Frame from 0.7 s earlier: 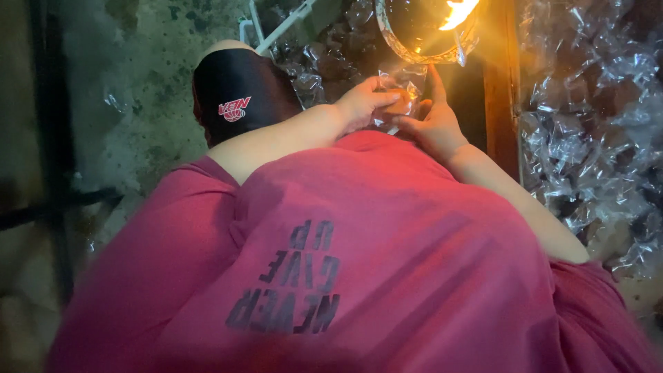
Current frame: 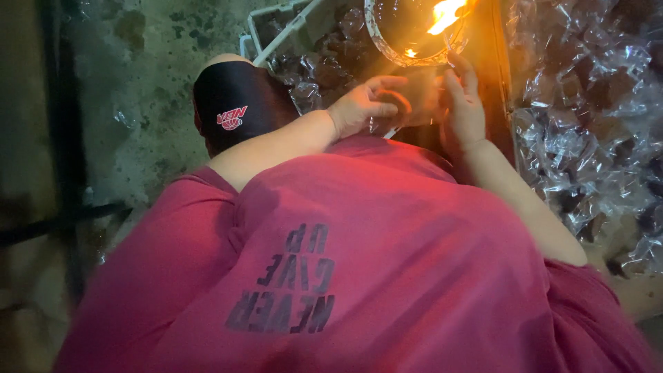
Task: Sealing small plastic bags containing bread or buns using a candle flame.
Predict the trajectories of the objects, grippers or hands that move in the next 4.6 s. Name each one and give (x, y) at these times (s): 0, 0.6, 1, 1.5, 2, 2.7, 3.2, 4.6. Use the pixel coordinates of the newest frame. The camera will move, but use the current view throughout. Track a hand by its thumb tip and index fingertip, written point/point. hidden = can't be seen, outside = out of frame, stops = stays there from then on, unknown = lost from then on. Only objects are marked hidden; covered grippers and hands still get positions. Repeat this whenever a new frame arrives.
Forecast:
small clear plastic bag with bun: (408, 97) (388, 108) (427, 66) (399, 97) hidden hidden hidden hidden
small clear plastic bag with bun: hidden hidden hidden hidden hidden (464, 84) (404, 94) (429, 79)
left hand: (397, 111)/(403, 85) (394, 90)/(391, 94) (379, 72)/(380, 78) (398, 109)/(398, 94) (367, 111)/(370, 89) (401, 105)/(401, 92) (391, 103)/(397, 77) (378, 75)/(379, 70)
right hand: (438, 82)/(441, 65) (396, 102)/(390, 102) (433, 60)/(429, 68) (413, 82)/(417, 96) (480, 73)/(483, 69) (467, 87)/(481, 63) (413, 100)/(425, 79) (428, 77)/(419, 83)

